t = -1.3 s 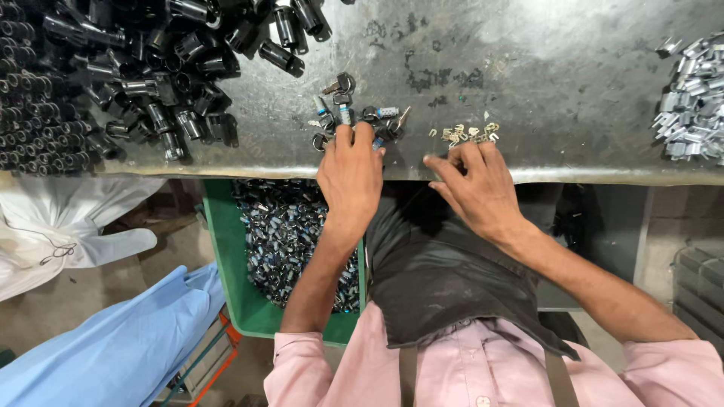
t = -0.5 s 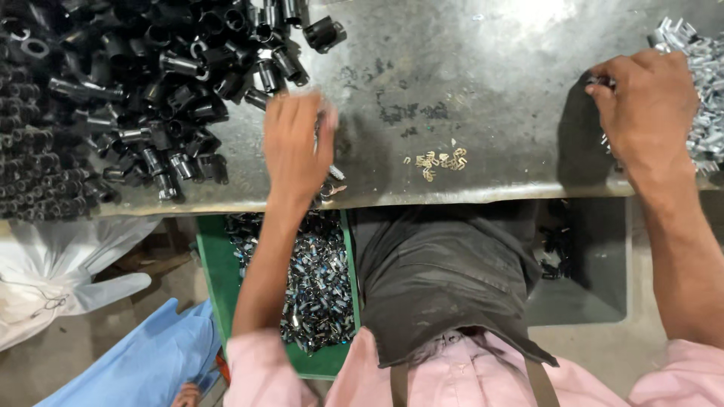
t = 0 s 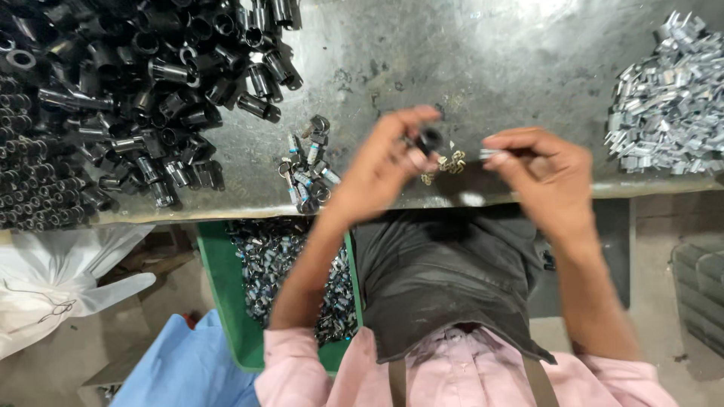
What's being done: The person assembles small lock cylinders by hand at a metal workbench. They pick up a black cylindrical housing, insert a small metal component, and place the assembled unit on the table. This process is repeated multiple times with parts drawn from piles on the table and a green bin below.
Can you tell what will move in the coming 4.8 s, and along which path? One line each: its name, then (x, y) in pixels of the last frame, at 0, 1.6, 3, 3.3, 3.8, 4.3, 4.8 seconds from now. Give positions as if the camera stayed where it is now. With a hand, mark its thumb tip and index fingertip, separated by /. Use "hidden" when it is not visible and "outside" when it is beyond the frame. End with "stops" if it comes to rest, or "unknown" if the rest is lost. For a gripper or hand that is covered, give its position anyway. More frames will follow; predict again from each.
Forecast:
black cylindrical housing: (427, 140) (401, 132) stops
black cylindrical housing: hidden hidden (436, 180) (436, 188) (423, 198) (418, 134) (418, 134)
small silver metal insert: hidden (623, 78) (519, 134) (447, 181) hidden hidden hidden
small silver metal insert: hidden hidden (556, 105) (556, 105) (556, 105) (550, 100) (480, 156)
right hand: (499, 157)/(496, 142) (626, 94)/(631, 84) (522, 134)/(517, 122) (453, 189)/(452, 179) (433, 222)/(429, 203) (544, 99)/(563, 94) (486, 155)/(484, 141)

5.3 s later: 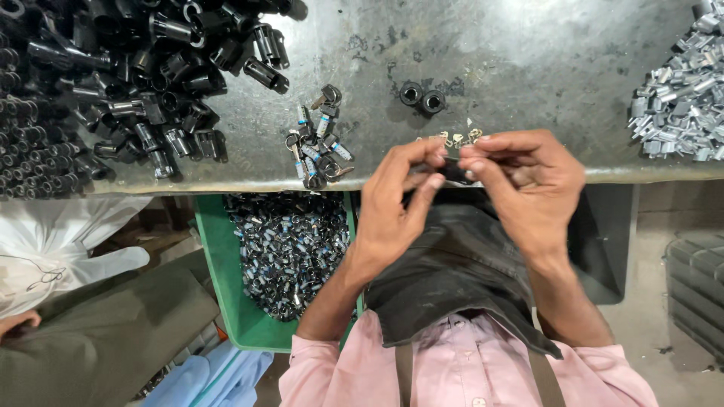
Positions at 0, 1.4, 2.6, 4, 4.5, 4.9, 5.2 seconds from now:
black cylindrical housing: (455, 167) (433, 195) (395, 76) stops
black cylindrical housing: hidden hidden hidden (426, 166) (394, 100) stops
small silver metal insert: (472, 172) (446, 202) hidden hidden hidden hidden hidden
small silver metal insert: hidden hidden (688, 22) (442, 153) hidden hidden hidden
small silver metal insert: hidden hidden hidden (497, 88) (503, 94) (515, 83) (469, 124)
left hand: (438, 179)/(438, 142) (430, 211)/(452, 180) outside (432, 177)/(424, 149) (355, 48)/(375, 23) outside (381, 114)/(367, 84)
right hand: (473, 156)/(485, 139) (460, 215)/(452, 200) (681, 39)/(691, 30) (443, 193)/(444, 161) (500, 92)/(500, 80) (521, 89)/(516, 80) (479, 126)/(477, 110)

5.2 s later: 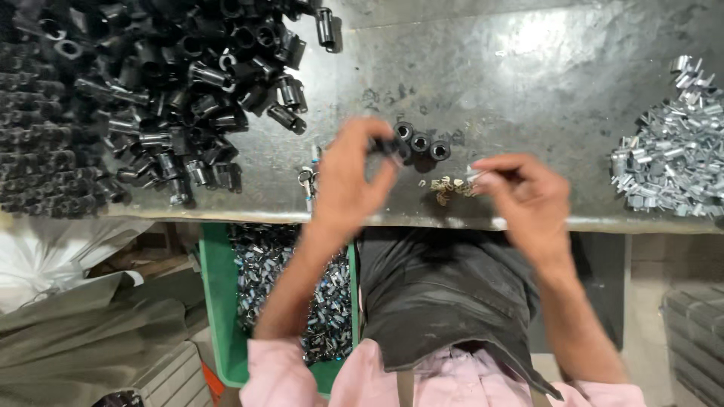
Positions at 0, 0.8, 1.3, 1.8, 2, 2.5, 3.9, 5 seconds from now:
black cylindrical housing: (385, 146) (421, 219) (393, 137) stops
black cylindrical housing: hidden hidden (313, 30) (361, 62) (442, 150) (468, 190) (462, 202) (394, 117)
small silver metal insert: (474, 174) (433, 221) hidden hidden hidden hidden hidden hidden
small silver metal insert: hidden hidden (657, 76) (608, 110) (523, 157) (501, 164) (472, 198) hidden
left hand: (394, 159)/(385, 133) (414, 221)/(417, 193) (321, 49)/(306, 43) (362, 76)/(361, 46) (434, 174)/(438, 140) (466, 207)/(473, 168) (458, 215)/(473, 182) unknown
right hand: (483, 176)/(481, 162) (457, 255)/(453, 228) (651, 91)/(658, 77) (602, 112)/(609, 93) (524, 163)/(525, 145) (521, 174)/(514, 154) (487, 212)/(482, 203) (633, 92)/(638, 78)

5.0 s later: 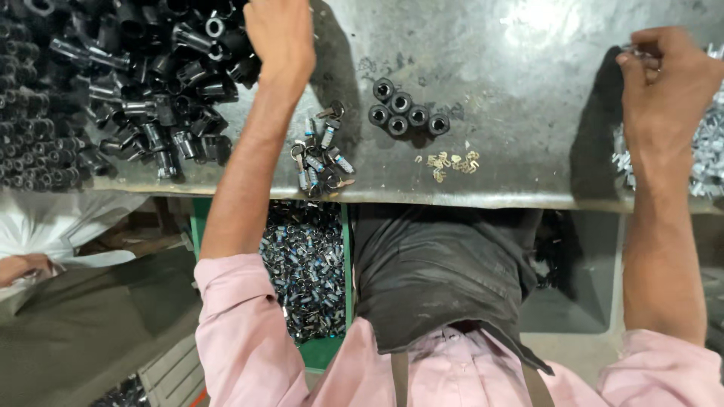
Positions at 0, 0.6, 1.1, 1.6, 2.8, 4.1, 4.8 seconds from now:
black cylindrical housing: hidden (422, 177) (440, 190) (438, 196) (366, 111) stops
black cylindrical housing: hidden hidden hidden hidden (292, 65) (437, 198) (374, 174)
small silver metal insert: (633, 52) (536, 143) (457, 192) (444, 194) hidden hidden hidden
small silver metal insert: (613, 57) (613, 57) (613, 57) (613, 57) (603, 79) (434, 181) hidden
right hand: (631, 73)/(637, 58) (547, 135)/(539, 127) (466, 192)/(468, 181) (448, 204)/(451, 192) (600, 92)/(604, 85) (436, 213)/(446, 187) (458, 173)/(483, 113)

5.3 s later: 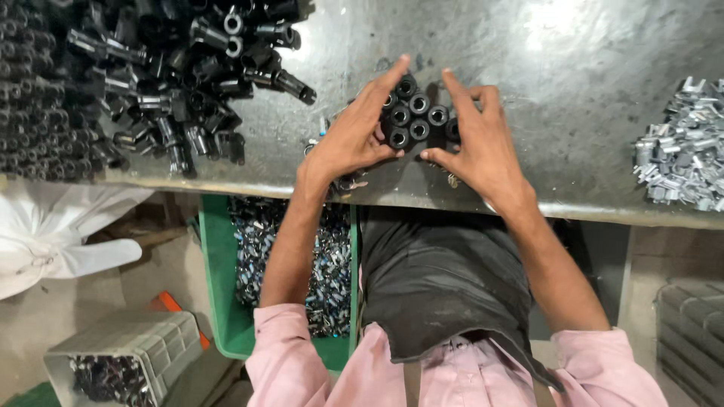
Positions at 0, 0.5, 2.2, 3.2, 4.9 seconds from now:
black cylindrical housing: (438, 115) hidden (495, 96) stops
black cylindrical housing: (454, 128) (492, 118) stops
black cylindrical housing: (419, 104) (475, 89) (470, 95) stops
black cylindrical housing: (419, 130) (472, 114) (469, 120) stops
black cylindrical housing: (400, 115) (453, 98) (448, 106) stops
black cylindrical housing: (405, 86) (462, 73) stops
black cylindrical housing: (388, 101) (442, 83) (432, 83) stops
black cylindrical housing: (399, 138) (448, 121) (446, 129) stops
black cylindrical housing: hidden hidden hidden (399, 173) (424, 108)
small silver metal insert: hidden hidden (688, 69) (454, 196) hidden
left hand: (393, 153)/(397, 61) (437, 132)/(470, 54) unknown
right hand: (425, 159)/(449, 69) (470, 136)/(484, 63) (680, 71)/(680, 65) (465, 198)/(465, 187) (701, 68)/(707, 51)

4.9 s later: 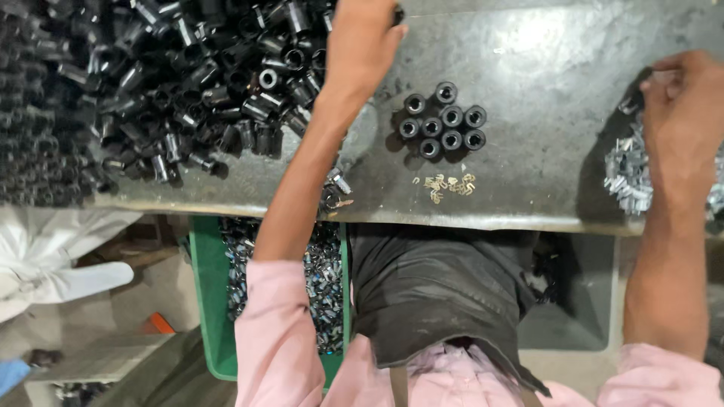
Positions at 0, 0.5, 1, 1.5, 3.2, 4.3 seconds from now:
black cylindrical housing: (395, 16) (437, 174) (435, 201) (437, 226) (404, 109) (404, 109)
small silver metal insert: (656, 77) (508, 165) (447, 196) hidden hidden hidden
small silver metal insert: hidden hidden hidden hidden (614, 112) (451, 208)
left hand: (400, 31)/(393, 7) (429, 189)/(430, 158) (429, 216)/(443, 184) (428, 243)/(436, 215) unknown
right hand: (656, 95)/(660, 80) (507, 167)/(521, 152) (456, 211)/(448, 202) (440, 246)/(437, 229) (605, 121)/(615, 110) (458, 228)/(453, 214)

